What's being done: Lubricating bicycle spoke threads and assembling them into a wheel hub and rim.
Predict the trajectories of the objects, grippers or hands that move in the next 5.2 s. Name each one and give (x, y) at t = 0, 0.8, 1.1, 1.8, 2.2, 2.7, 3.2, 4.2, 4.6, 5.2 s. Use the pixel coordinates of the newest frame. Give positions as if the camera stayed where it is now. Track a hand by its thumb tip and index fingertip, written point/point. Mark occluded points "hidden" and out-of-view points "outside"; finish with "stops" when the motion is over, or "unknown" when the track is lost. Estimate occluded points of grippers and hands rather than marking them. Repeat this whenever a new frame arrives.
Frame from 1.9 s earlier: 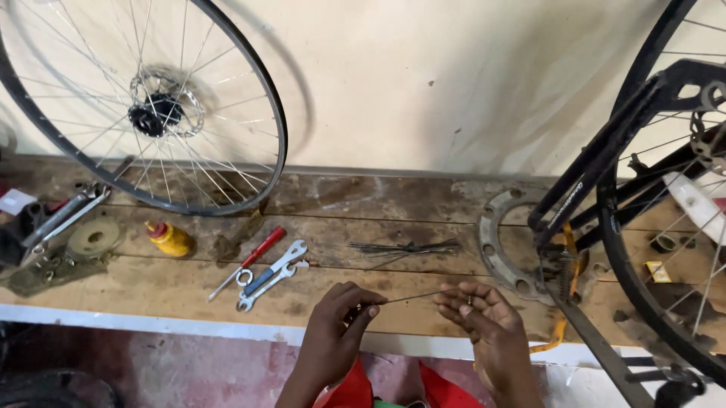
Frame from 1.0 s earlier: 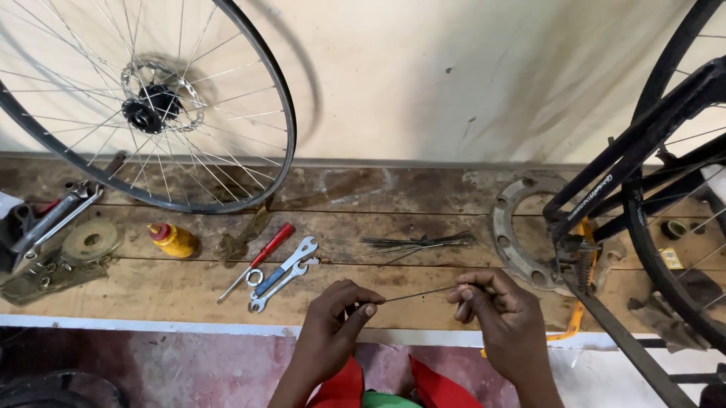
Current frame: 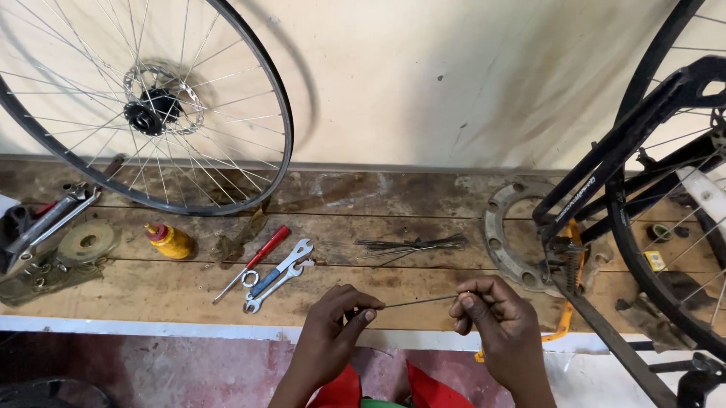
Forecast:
bundle of metal spokes: (410, 246) (410, 246) (410, 246) (411, 244) (413, 254) (378, 236) (320, 292) (202, 292) (161, 297) (113, 300)
red-handled screwdriver: (254, 261) (254, 261) (254, 261) (254, 261) (254, 261) (254, 261) (254, 261) (254, 261) (230, 259) (207, 265)
blue-handled cone wrench: (279, 270) (279, 270) (279, 270) (279, 270) (279, 270) (279, 270) (279, 270) (247, 276) (225, 274) (211, 282)
silver open-ended wrench: (273, 288) (273, 288) (273, 288) (273, 288) (273, 288) (273, 288) (273, 288) (236, 288) (191, 292) (129, 288)
small ring-shaped spoke key: (250, 278) (250, 278) (250, 278) (250, 278) (250, 278) (250, 278) (250, 278) (250, 278) (238, 277) (219, 275)
left hand: (373, 309)/(383, 308) (377, 310)/(376, 315) (375, 311)/(377, 313) (415, 255)/(419, 246) (412, 257)/(411, 241) (386, 249)/(380, 230) (331, 293)/(323, 295) (225, 299)/(222, 273) (177, 303)/(180, 291) (132, 300)/(134, 293)
right hand: (466, 296)/(458, 294) (459, 293)/(471, 332) (453, 292)/(475, 323) (455, 303)/(459, 320) (459, 336)/(456, 351) (425, 319)/(427, 333) (367, 306)/(374, 315) (274, 288)/(271, 249) (241, 299)/(219, 256) (233, 288)/(224, 263)

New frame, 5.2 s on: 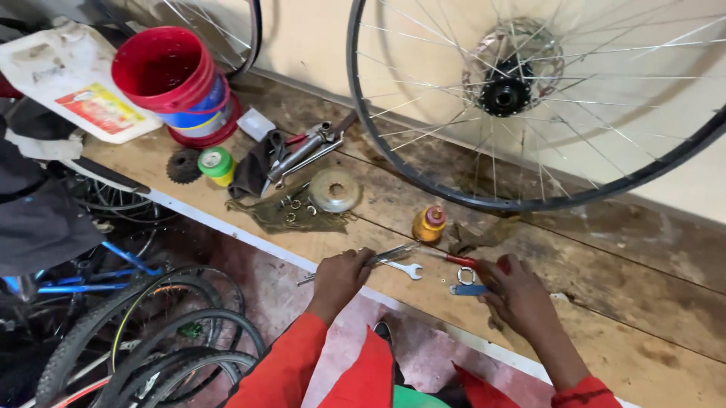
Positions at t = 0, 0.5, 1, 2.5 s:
bundle of metal spokes: (358, 263) (339, 262) (363, 269) (444, 267)
red-handled screwdriver: (451, 258) (403, 243) (379, 226) (467, 276)
blue-handled cone wrench: (479, 289) (462, 278) (448, 260) (499, 302)
silver open-ended wrench: (395, 265) (360, 254) stops
small ring-shaped spoke key: (466, 275) (409, 262) (387, 245) (454, 294)
yellow oil bottle with red cap: (429, 224) (429, 224) (429, 224) (574, 350)
left hand: (369, 266)/(368, 258) (349, 260)/(343, 255) (374, 267)/(367, 266) (597, 345)/(592, 331)
right hand: (481, 296)/(475, 265) (428, 280)/(420, 272) (402, 259)/(400, 256) (549, 352)/(563, 320)

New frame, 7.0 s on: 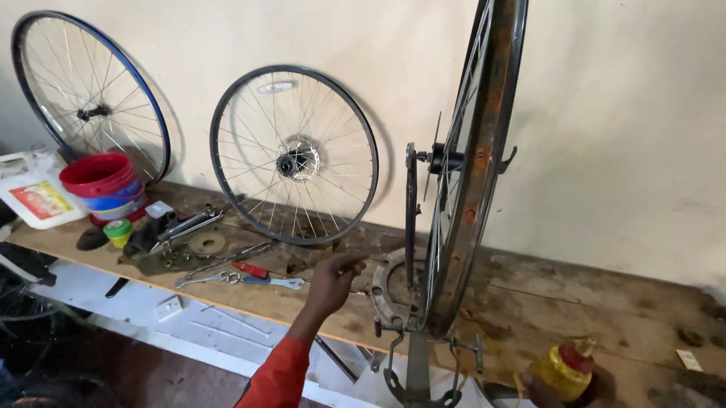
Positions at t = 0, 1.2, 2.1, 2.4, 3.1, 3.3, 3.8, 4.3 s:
yellow oil bottle with red cap: (564, 371) (570, 312) (594, 295) (530, 309) (498, 319) (492, 309) stops
left hand: (349, 270)/(367, 257) (414, 262)/(440, 220) (399, 238)/(412, 239) (397, 243)/(401, 243) (394, 236)/(394, 229) (410, 216)/(405, 188) (443, 203)/(422, 210) (428, 199)/(425, 203)
right hand: (524, 369)/(548, 363) (529, 345)/(592, 261) (560, 317)/(612, 276) (509, 310)/(541, 311) (488, 332)/(525, 338) (508, 292)/(511, 296) (492, 174)/(484, 169) (484, 174)/(493, 174)

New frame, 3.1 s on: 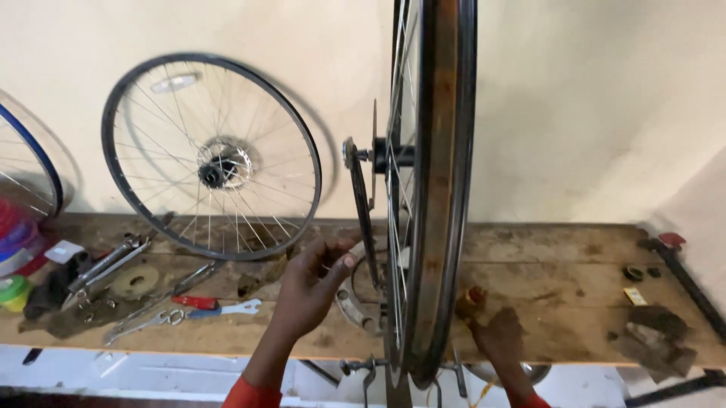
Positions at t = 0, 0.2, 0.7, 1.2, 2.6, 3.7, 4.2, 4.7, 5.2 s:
black bicycle wheel with rusty rim bed: (422, 156) (422, 156) (416, 159) (410, 156) (422, 162) (291, 67) (526, 305) outside outside
left hand: (353, 256)/(352, 244) (367, 236)/(356, 200) (402, 208)/(379, 219) (385, 202)/(381, 205) (401, 219)/(398, 227) (333, 211)/(395, 193) (494, 393)/outside unknown
right hand: (464, 318)/(499, 316) (481, 283)/(484, 285) (451, 167)/(441, 160) (442, 166)/(450, 164) (461, 209)/(473, 226) (459, 302)/(470, 302) (484, 304)/(497, 289) (649, 388)/(614, 394) outside

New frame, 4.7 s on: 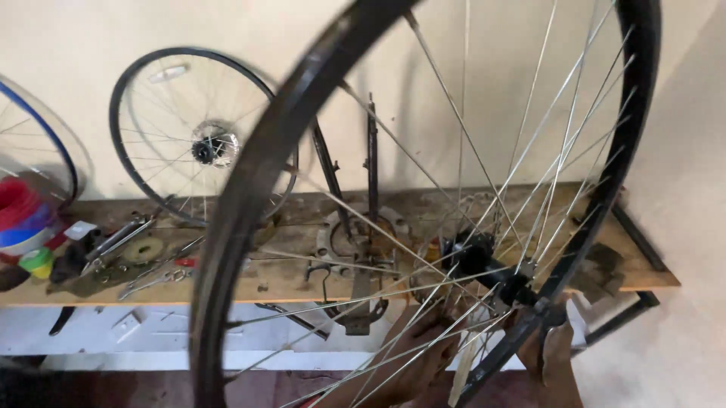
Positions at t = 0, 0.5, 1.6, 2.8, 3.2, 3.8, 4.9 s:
yellow oil bottle with red cap: (433, 244) (434, 243) (434, 243) hidden hidden (354, 392) outside
black bicycle wheel with rusty rim bed: (417, 320) outside outside outside outside outside outside
right hand: (566, 295)/(539, 302) (532, 383)/(507, 379) (483, 363)/(490, 358) unknown

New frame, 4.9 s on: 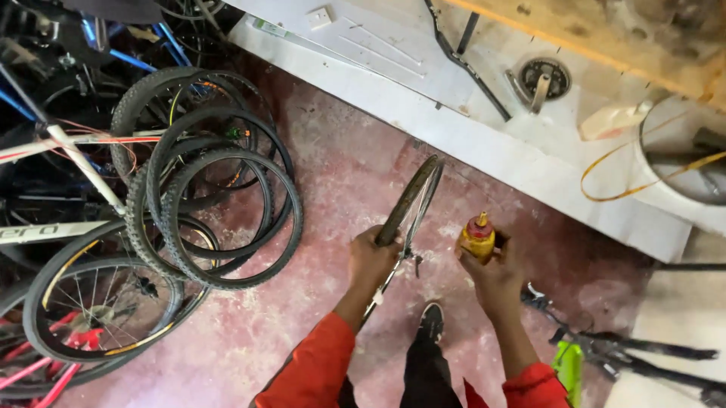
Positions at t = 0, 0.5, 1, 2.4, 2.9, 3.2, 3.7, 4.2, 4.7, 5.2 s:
yellow oil bottle with red cap: (478, 240) (447, 287) (433, 258) (411, 239) (399, 244) stops
black bicycle wheel with rusty rim bed: (403, 240) (379, 235) (373, 253) (370, 280) (368, 284) stops
left hand: (401, 243)/(399, 235) (391, 261)/(390, 247) (387, 274)/(386, 250) (384, 278)/(380, 273) (383, 287)/(382, 274) stops
right hand: (459, 253)/(491, 231) (451, 291)/(450, 273) (432, 268)/(443, 246) (415, 248)/(413, 227) (400, 249)/(403, 238) (397, 250)/(399, 236) stops

